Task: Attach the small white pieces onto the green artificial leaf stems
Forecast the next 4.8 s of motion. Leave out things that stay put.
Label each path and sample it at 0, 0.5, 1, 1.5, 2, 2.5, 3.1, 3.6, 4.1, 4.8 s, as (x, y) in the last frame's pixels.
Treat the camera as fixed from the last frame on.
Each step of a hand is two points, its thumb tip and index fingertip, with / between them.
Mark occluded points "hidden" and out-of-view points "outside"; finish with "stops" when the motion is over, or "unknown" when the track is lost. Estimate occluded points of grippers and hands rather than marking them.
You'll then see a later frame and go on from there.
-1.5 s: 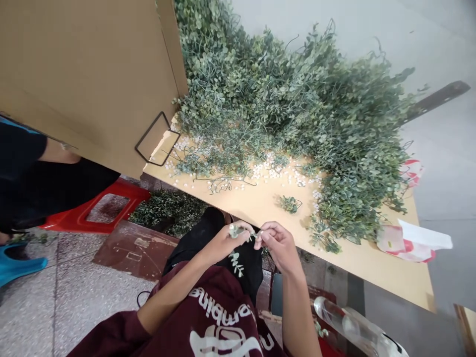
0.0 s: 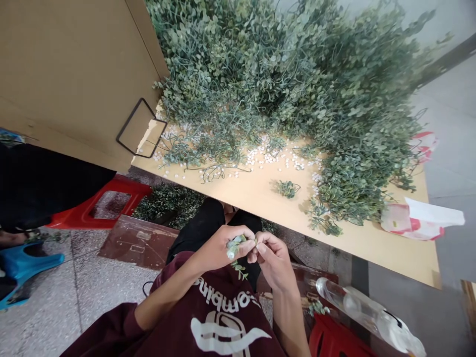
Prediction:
green artificial leaf sprig bunch: (237, 252) (237, 248) (236, 243) (225, 232) (210, 212) (230, 222) (239, 243) (239, 255) stops
small white piece: hidden hidden hidden hidden hidden (244, 227) (253, 245) (262, 263) (258, 265) (255, 262)
left hand: (257, 244)/(254, 251) (250, 240)/(249, 245) (246, 236)/(244, 240) (233, 222)/(232, 227) (219, 216)/(210, 213) (240, 227)/(239, 218) (249, 245)/(240, 252) (255, 264)/(243, 269) stops
right hand: (259, 245)/(257, 248) (254, 238)/(251, 242) (251, 234)/(251, 235) (247, 215)/(242, 211) (263, 169)/(262, 171) (249, 236)/(245, 231) (260, 248)/(258, 247) (265, 260)/(259, 262) (259, 263)/(255, 263) (257, 260)/(253, 262)

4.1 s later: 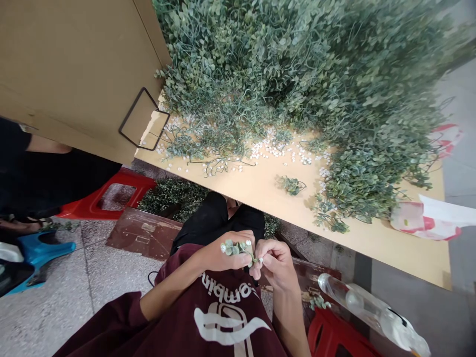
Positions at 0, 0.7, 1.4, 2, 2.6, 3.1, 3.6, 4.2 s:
green artificial leaf sprig bunch: (239, 249) (240, 250) (240, 251) (240, 248) (234, 241) (235, 244) (230, 248) (227, 247)
small white piece: (261, 260) (258, 257) (260, 257) (258, 255) (251, 244) (251, 247) hidden hidden
left hand: (255, 258)/(244, 263) (255, 260)/(245, 263) (258, 259)/(253, 270) (259, 256)/(252, 269) (253, 246)/(243, 259) (251, 254)/(241, 257) (242, 258)/(233, 260) (238, 256)/(229, 258)
right hand: (262, 258)/(258, 258) (260, 255)/(256, 257) (262, 254)/(259, 256) (260, 251)/(256, 254) (253, 246)/(252, 245) (251, 252)/(250, 247) (248, 257)/(245, 254) (245, 258)/(246, 262)

